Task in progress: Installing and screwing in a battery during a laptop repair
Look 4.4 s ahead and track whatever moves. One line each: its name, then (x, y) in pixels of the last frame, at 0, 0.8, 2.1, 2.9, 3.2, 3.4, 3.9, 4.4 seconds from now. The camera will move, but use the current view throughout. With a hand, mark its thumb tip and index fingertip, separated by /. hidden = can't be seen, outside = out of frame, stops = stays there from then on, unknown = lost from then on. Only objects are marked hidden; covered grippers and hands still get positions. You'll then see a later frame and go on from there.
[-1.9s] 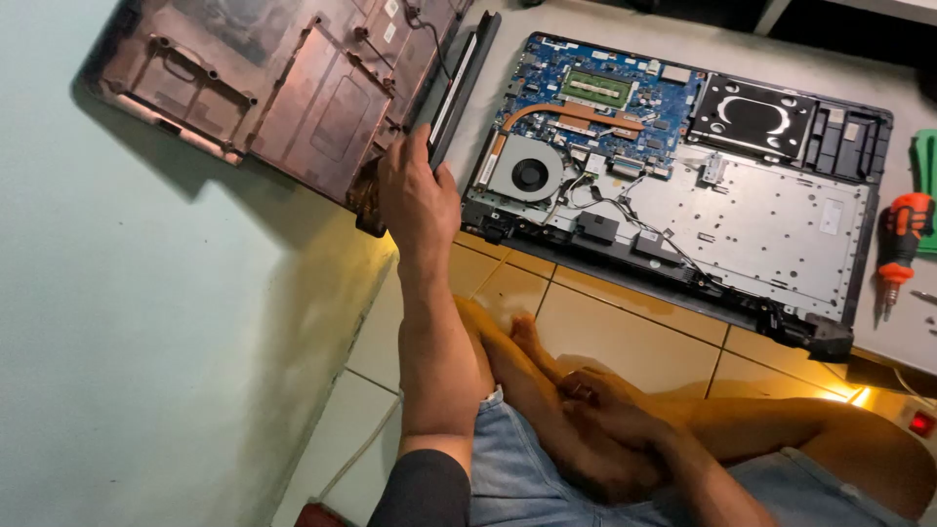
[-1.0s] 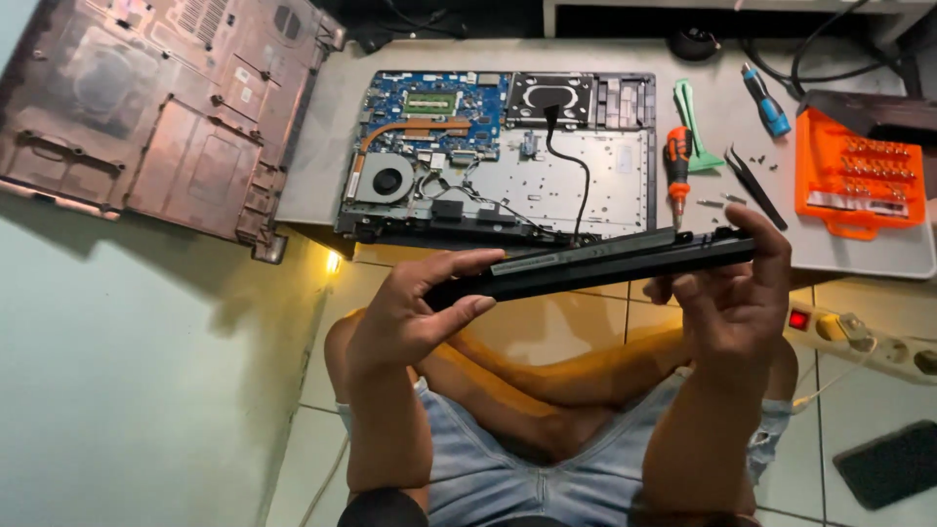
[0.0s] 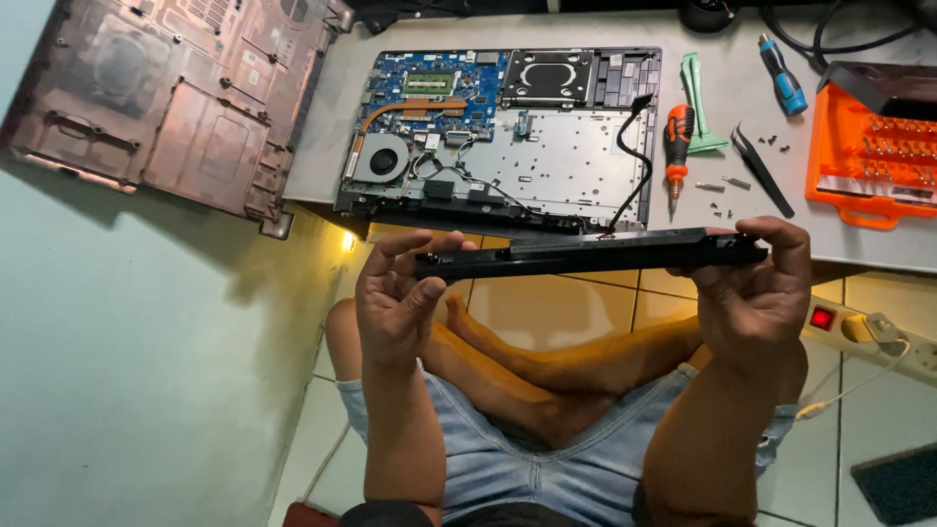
long black laptop battery with cable: (590, 255) (530, 210) (547, 160) (538, 160) (531, 162) stops
left hand: (437, 284)/(425, 239) (332, 215)/(320, 164) (415, 171)/(399, 139) (414, 174)/(396, 152) (409, 176)/(385, 155) (411, 175)/(387, 158) (418, 170)/(383, 149) (420, 177)/(388, 149)
right hand: (703, 269)/(750, 231) (687, 263)/(752, 205) (672, 188)/(711, 136) (661, 199)/(700, 146) (642, 204)/(679, 153) (635, 201)/(672, 155) (640, 185)/(681, 159) (647, 185)/(681, 166)

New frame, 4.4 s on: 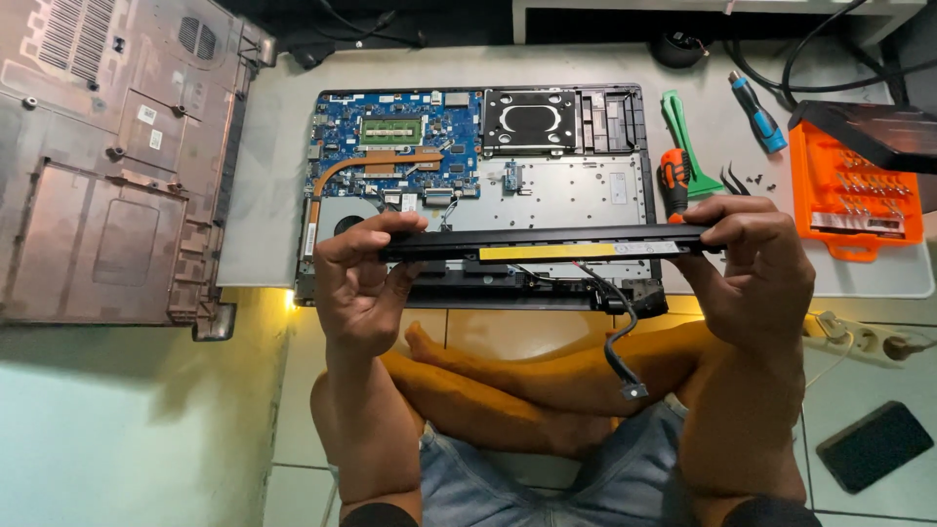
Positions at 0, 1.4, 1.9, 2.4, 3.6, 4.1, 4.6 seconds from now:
long black laptop battery with cable: (548, 244) (548, 253) (544, 255) (548, 253) (549, 256) (550, 261) (540, 271)
left hand: (417, 267)/(379, 244) (414, 276)/(392, 259) (411, 283)/(384, 252) (399, 280)/(371, 240) (398, 279)/(371, 240) (397, 280)/(373, 242) (380, 286)/(369, 254)
right hand: (677, 255)/(718, 236) (684, 255)/(723, 243) (669, 262)/(719, 238) (674, 278)/(712, 226) (677, 282)/(711, 225) (676, 285)/(712, 229) (655, 297)/(694, 235)

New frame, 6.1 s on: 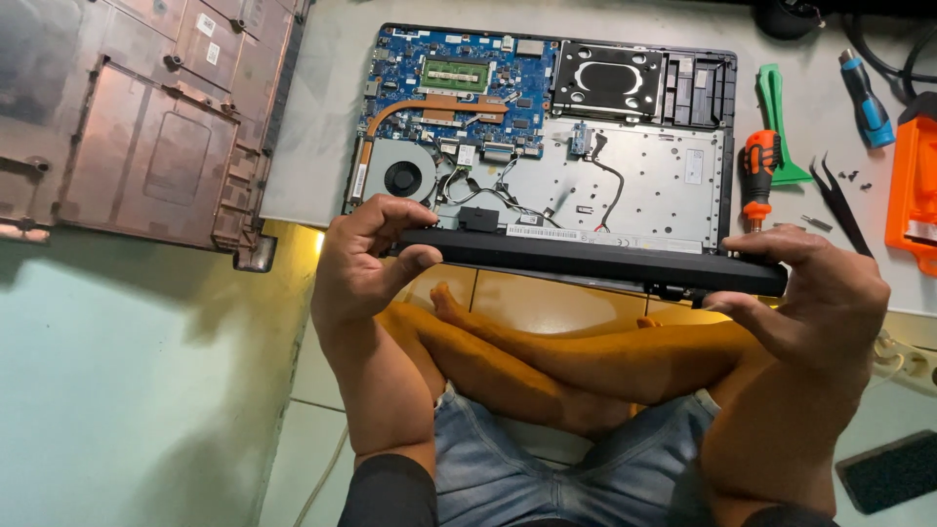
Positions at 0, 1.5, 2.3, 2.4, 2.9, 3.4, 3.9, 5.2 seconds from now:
long black laptop battery with cable: (589, 259) (590, 261) (595, 263) (597, 261) (583, 246) (577, 248) (575, 249) (547, 268)
left hand: (436, 258)/(428, 222) (442, 270)/(429, 230) (444, 280)/(431, 234) (445, 280)/(431, 234) (442, 258)/(424, 215) stops
right hand: (707, 305)/(740, 242) (706, 305)/(745, 242) (704, 306)/(747, 243) (706, 305)/(756, 240) (707, 286)/(739, 236) (700, 283)/(735, 239) (701, 290)/(741, 238) (670, 319)/(687, 270)

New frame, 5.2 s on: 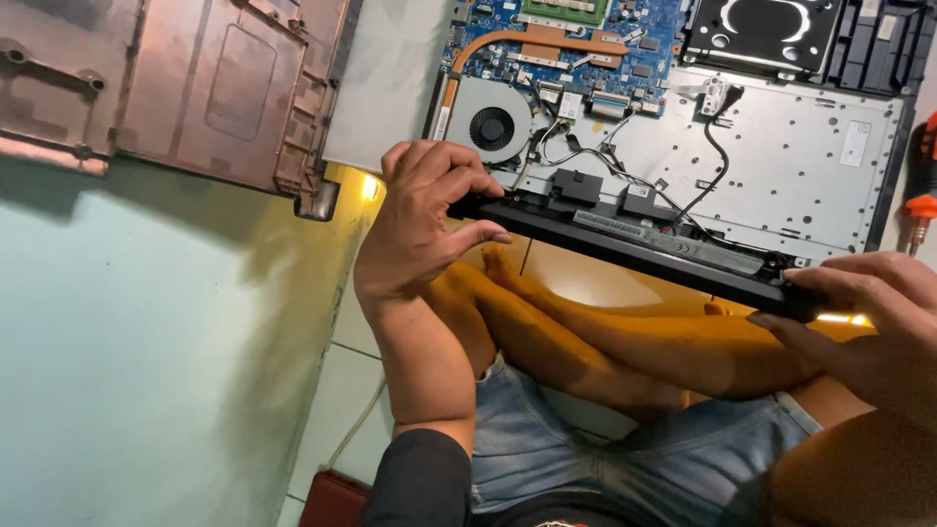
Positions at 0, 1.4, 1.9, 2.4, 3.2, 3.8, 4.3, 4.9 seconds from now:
long black laptop battery with cable: (632, 252) (624, 255) (629, 253) (631, 249) (630, 246) (637, 248) (651, 231) (646, 249)
left hand: (514, 235)/(498, 195) (494, 227)/(478, 210) (484, 224)/(477, 209) (493, 227)/(475, 211) (505, 238)/(477, 203) (497, 237)/(478, 184) (524, 257)/(523, 249) (538, 228)/(552, 233)
right hand: (763, 322)/(798, 270) (753, 320)/(787, 287) (754, 316)/(798, 292) (753, 313)/(800, 293) (758, 314)/(799, 271) (759, 301)/(788, 260) (750, 290)/(784, 239) (761, 278)/(793, 266)

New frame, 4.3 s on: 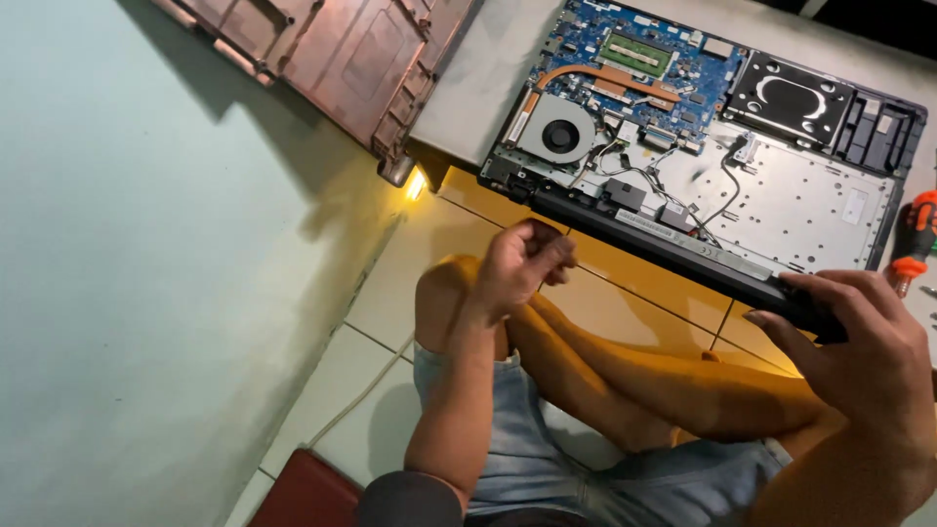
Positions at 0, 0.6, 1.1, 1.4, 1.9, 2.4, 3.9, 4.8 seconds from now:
long black laptop battery with cable: (676, 255) (672, 264) (669, 270) (668, 272) (678, 262) (689, 257) (673, 253) (661, 255)
left hand: (570, 248)/(565, 246) (587, 225)/(594, 236) (581, 229)/(574, 236) (583, 229)/(576, 234) (583, 226)/(580, 233) (582, 250)/(579, 193) (572, 231)/(571, 191) (559, 237)/(557, 202)
right hand: (757, 316)/(792, 274) (767, 312)/(797, 301) (770, 308)/(785, 308) (768, 309)/(780, 305) (762, 309)/(786, 293) (761, 315)/(811, 281) (764, 328)/(811, 310) (766, 333)/(825, 288)

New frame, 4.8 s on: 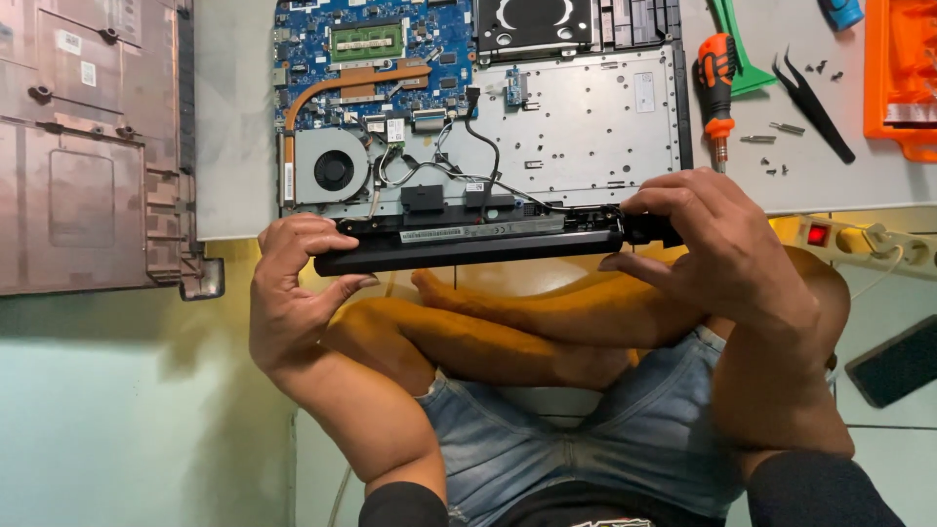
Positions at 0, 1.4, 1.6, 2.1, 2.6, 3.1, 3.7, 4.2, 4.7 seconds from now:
left hand: (374, 277)/(352, 245) (371, 272)/(347, 237) (371, 269)/(346, 231) (373, 263)/(347, 222) (361, 277)/(337, 232) (352, 271)/(325, 243) (363, 270)/(343, 248) (351, 273)/(326, 240) (356, 283)/(326, 257)
right hand: (612, 265)/(632, 204) (615, 256)/(636, 204) (623, 256)/(651, 209) (605, 254)/(631, 210) (597, 246)/(615, 219) (593, 251)/(615, 222) (599, 255)/(624, 224) (599, 262)/(620, 232) (625, 271)/(636, 240)

